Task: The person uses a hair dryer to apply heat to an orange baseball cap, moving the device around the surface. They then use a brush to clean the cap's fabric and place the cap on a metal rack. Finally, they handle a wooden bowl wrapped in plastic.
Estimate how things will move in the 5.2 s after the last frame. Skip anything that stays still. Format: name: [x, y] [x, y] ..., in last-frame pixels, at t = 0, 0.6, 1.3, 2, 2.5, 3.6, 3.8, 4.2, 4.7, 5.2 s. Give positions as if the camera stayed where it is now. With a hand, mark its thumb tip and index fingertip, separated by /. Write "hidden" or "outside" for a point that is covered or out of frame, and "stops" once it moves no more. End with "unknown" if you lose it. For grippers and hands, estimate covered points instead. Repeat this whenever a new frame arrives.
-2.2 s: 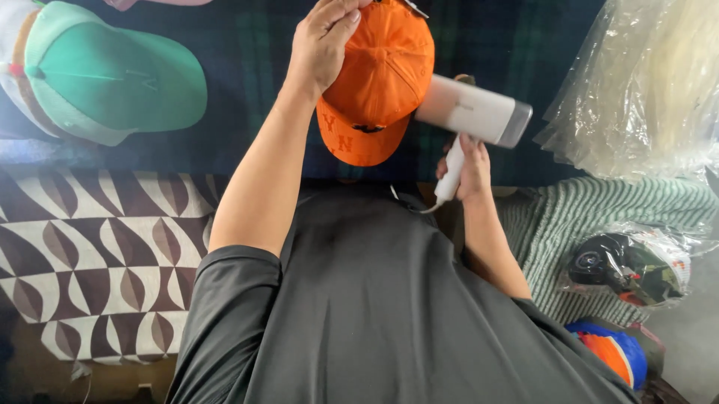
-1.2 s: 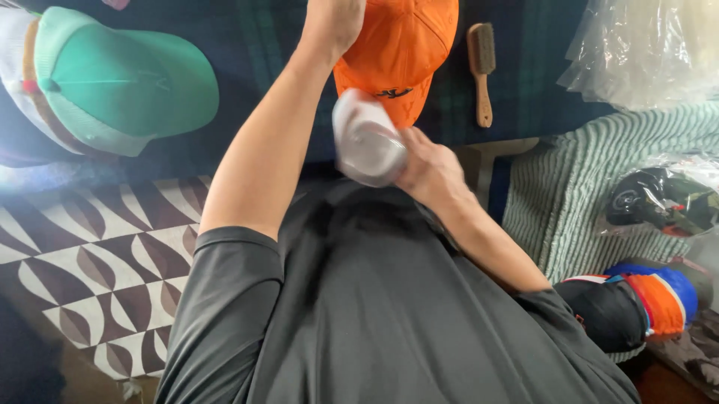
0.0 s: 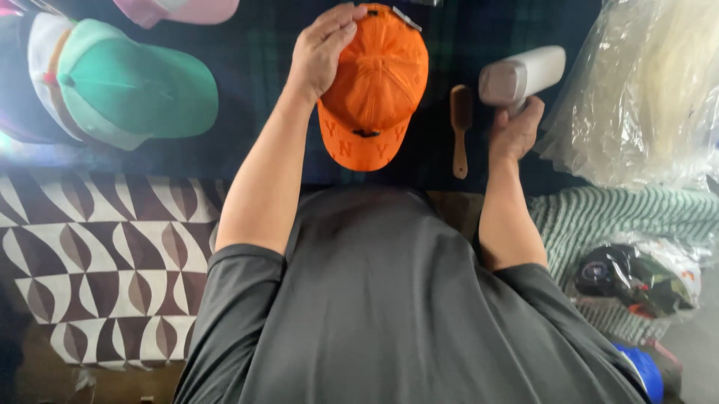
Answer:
orange baseball cap: [371, 85] [370, 81] [371, 76] [366, 75] [359, 75] [367, 80] [362, 66] [368, 76] [366, 85] [375, 94]
white hair dryer: [521, 77] [512, 72] [515, 64] stops
wooden brush: [461, 127] [461, 127] [463, 97] outside outside [296, 55] [318, 48] [301, 92] [281, 14] [456, 63]
left hand: [350, 21]/[361, 7] [349, 20]/[360, 3] [337, 16]/[346, 2] [317, 21]/[331, 16] [337, 27]/[341, 10] [292, 56]/[289, 50] [301, 68]/[298, 48] [294, 95]/[291, 86] [287, 24]/[278, 33] [424, 33]/outside
right hand: [523, 102]/[522, 101] [488, 106]/[514, 96] [454, 127]/[466, 123] outside [395, 43]/[394, 31] [419, 37]/[427, 23] [406, 56]/[419, 30] [407, 57]/[420, 29] [401, 75]/[415, 48] [457, 101]/[461, 72]

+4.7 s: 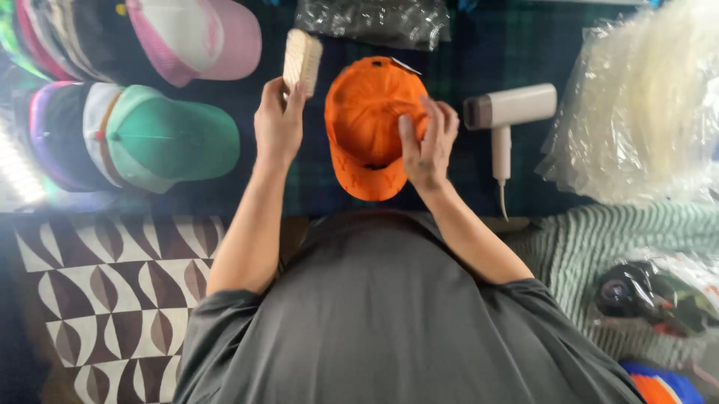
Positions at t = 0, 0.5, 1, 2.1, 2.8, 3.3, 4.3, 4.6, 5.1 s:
orange baseball cap: [374, 126] [383, 131] [383, 114] [386, 116] [374, 118] [374, 118] [381, 127] [382, 120] [382, 120]
wooden brush: [299, 72] [461, 94] [439, 70] [439, 126] [444, 122] [432, 120] [377, 201] [454, 164] [305, 174]
left hand: [303, 80]/[296, 87] [423, 79]/[405, 46] [374, 71]/[368, 48] [358, 76]/[360, 61] [352, 80]/[355, 62] [320, 122]/[326, 113] [336, 158]/[340, 153] [334, 162]/[336, 161] [320, 171]/[311, 156]
right hand: [405, 115]/[416, 92] [458, 135]/[459, 109] [438, 120]/[446, 102] [445, 140]/[437, 153] [449, 143]/[458, 127] [442, 145]/[459, 125] [407, 204]/[414, 197] [455, 181]/[465, 184] [393, 165]/[398, 149]

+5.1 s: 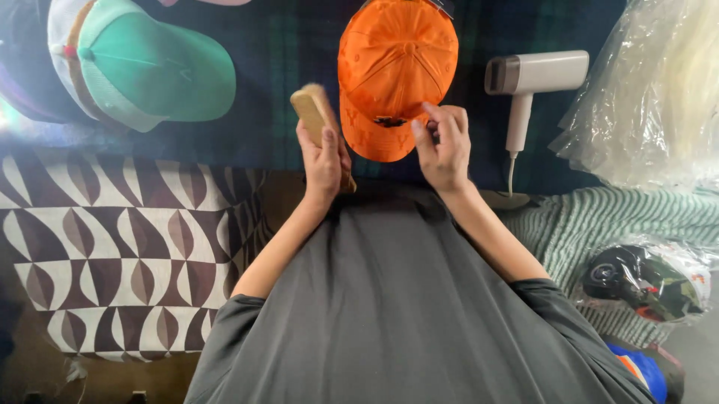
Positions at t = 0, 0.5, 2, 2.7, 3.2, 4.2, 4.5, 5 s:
orange baseball cap: [394, 76] [395, 70] [397, 69] [398, 73] [412, 89] [411, 120] [405, 105] [409, 96]
wooden brush: [319, 123] [310, 114] [295, 102] stops
left hand: [326, 127]/[315, 110] [315, 109]/[306, 118] [339, 84]/[340, 81] [337, 91]/[335, 40] [344, 100]/[346, 59] [354, 105]/[393, 81] [346, 73]/[380, 58] [346, 61]/[372, 51]
right hand: [409, 126]/[416, 108] [423, 132]/[425, 131] [439, 110]/[442, 101] [465, 86]/[487, 38] [484, 97]/[485, 59] [527, 66]/[469, 41] [531, 78]/[445, 41] [519, 84]/[418, 50]

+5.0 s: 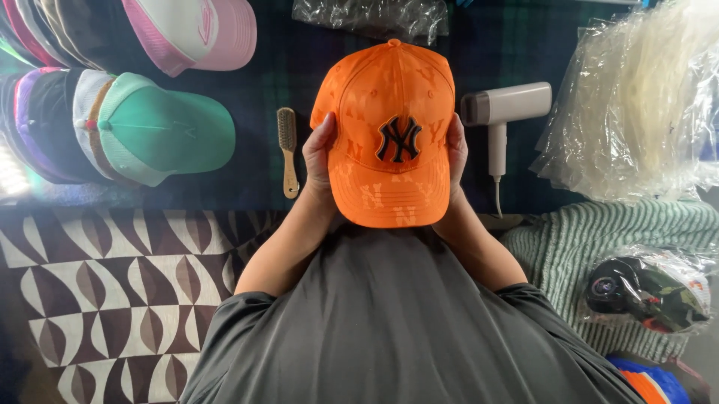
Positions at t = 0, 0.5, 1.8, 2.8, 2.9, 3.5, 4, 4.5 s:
orange baseball cap: [389, 135] [397, 149] [380, 68] [371, 62] [370, 50] [383, 131] [393, 161] [379, 129]
left hand: [329, 111]/[351, 101] [332, 108]/[358, 103] [335, 99]/[313, 100] [328, 92]/[308, 95] [327, 107]/[304, 100] [310, 115]/[322, 90] [326, 113]/[333, 115] [299, 101]/[306, 106]
right hand: [478, 119]/[390, 98] [469, 101]/[394, 96] [435, 101]/[444, 105] [378, 136]/[384, 116] [430, 128]/[417, 120] [444, 117]/[439, 87] [470, 102]/[430, 82] [444, 143]/[415, 133]

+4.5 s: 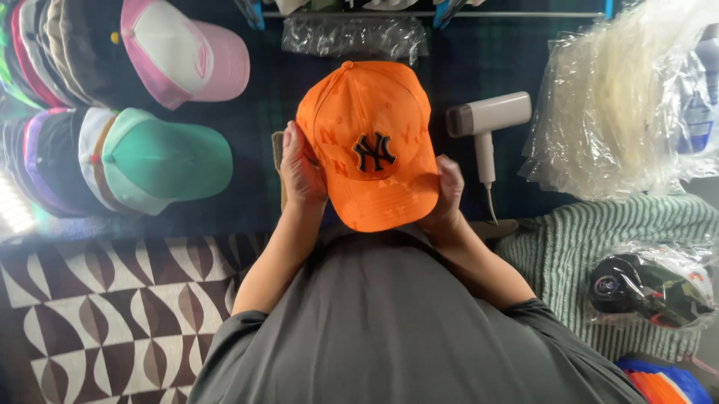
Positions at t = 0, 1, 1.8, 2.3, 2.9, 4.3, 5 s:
orange baseball cap: [371, 146] [683, 6] outside outside outside outside hidden
clear plastic bag: [355, 37] [355, 37] [355, 37] [355, 37] [355, 37] [343, 36] [335, 49]
left hand: [293, 125]/[300, 129] outside outside outside outside [389, 146]/[384, 134] [299, 170]/[276, 142]
right hand: [432, 155]/[405, 148] [643, 88]/[639, 48] outside outside outside [389, 69]/[376, 34] [430, 90]/[404, 71]

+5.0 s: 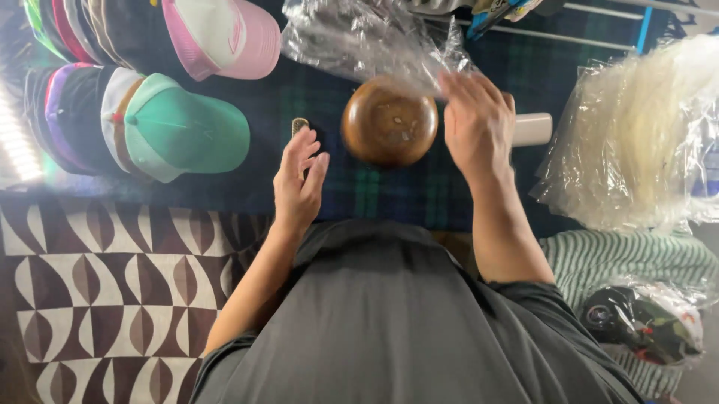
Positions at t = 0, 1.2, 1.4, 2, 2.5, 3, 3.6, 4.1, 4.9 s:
clear plastic bag: [373, 45] [404, 164] [415, 166] [402, 164] [399, 145] [401, 145] [397, 148] [385, 152] [384, 134]
left hand: [322, 157]/[304, 128] [322, 126]/[313, 109] [319, 126]/[322, 114] [311, 113]/[310, 93] [291, 86]/[308, 90] [287, 81]/[309, 91] [319, 95]/[316, 83] [315, 77]/[312, 80] [314, 62]/[309, 60]
right hand: [459, 97]/[438, 76] [467, 138]/[472, 119] [509, 123]/[510, 120] [519, 87]/[507, 87] [524, 81]/[514, 86] [509, 100]/[510, 101] [511, 106]/[520, 88] [437, 123]/[444, 128] [426, 142]/[447, 108]

